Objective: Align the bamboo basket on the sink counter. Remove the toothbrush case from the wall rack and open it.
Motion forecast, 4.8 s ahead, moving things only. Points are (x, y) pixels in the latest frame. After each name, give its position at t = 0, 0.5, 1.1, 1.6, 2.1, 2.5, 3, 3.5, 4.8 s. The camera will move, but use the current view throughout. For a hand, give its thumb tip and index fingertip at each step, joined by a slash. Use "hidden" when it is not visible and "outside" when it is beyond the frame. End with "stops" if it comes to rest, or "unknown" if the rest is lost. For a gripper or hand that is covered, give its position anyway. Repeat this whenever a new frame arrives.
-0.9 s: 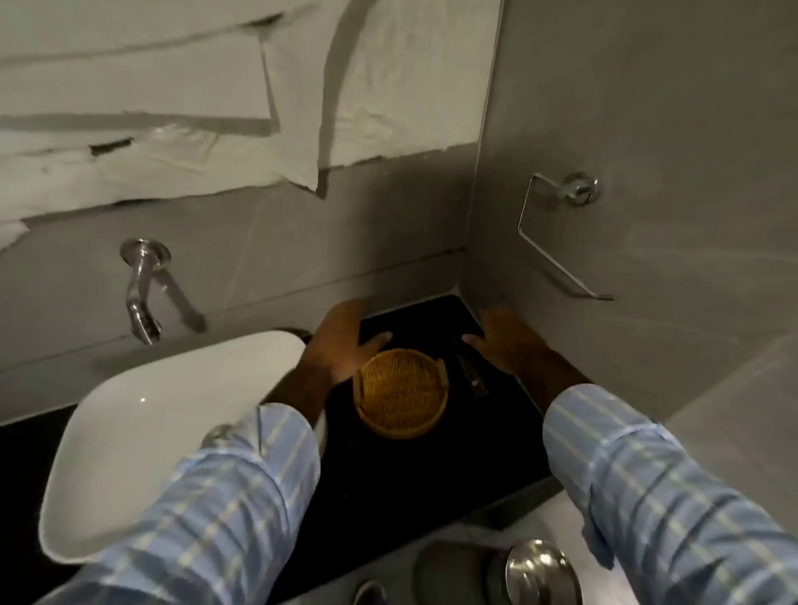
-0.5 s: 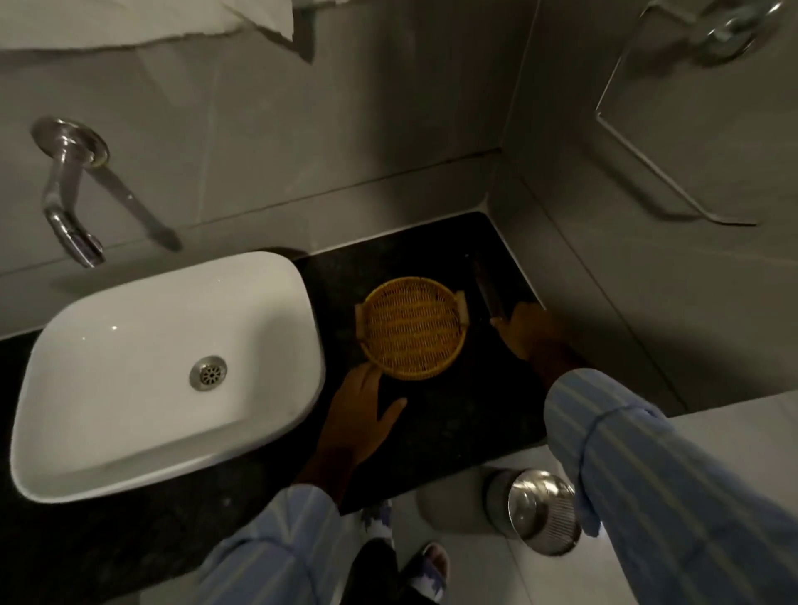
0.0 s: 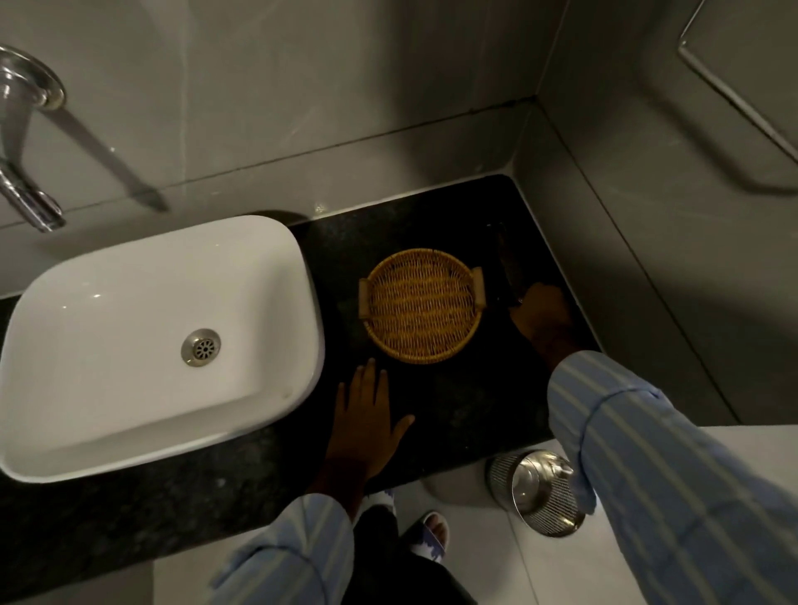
long dark brown toothbrush box: (510, 268) (511, 238) (511, 179) (522, 143) (515, 88) (557, 38) outside outside outside
small red and blue toothpaste tube: hidden hidden hidden hidden hidden hidden hidden outside (427, 78)
left hand: (411, 411)/(381, 369) (422, 366)/(389, 315) (429, 120)/(443, 121) (429, 64)/(452, 62) outside outside (355, 33)/(377, 23) outside (427, 37)/(438, 58)
right hand: (516, 310)/(531, 305) (538, 289)/(551, 280) (562, 247)/(582, 207) (595, 224)/(613, 179) (572, 181)/(612, 153) (543, 3)/(509, 21) outside outside unknown

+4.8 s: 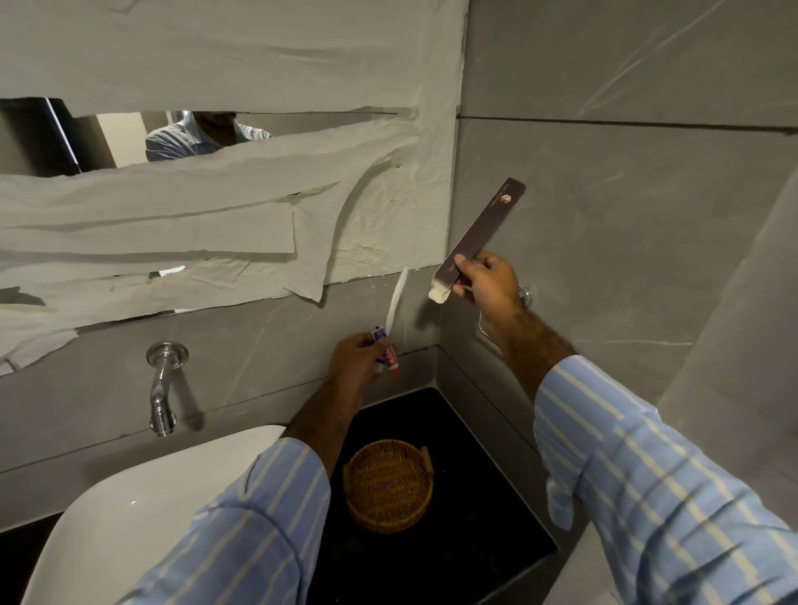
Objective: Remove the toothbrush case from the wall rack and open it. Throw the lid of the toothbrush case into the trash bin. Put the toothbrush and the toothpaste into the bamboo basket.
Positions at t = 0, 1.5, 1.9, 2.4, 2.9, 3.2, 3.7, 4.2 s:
long dark brown toothbrush box: (479, 234) outside outside outside outside outside outside hidden
white toothbrush: (391, 314) outside outside outside (568, 585) (532, 529) (442, 450) (406, 440)
small red and blue toothpaste tube: (387, 351) outside outside outside (542, 553) (498, 487) (422, 421) (369, 434)
left hand: (386, 340)/(389, 344) outside outside outside (539, 556)/(542, 556) (495, 493)/(505, 486) (423, 429)/(419, 407) (371, 433)/(370, 433)
right hand: (458, 265)/(458, 267) outside outside outside (555, 573)/(549, 580) (519, 505)/(505, 509) (436, 456)/(432, 451) (402, 442)/(404, 439)

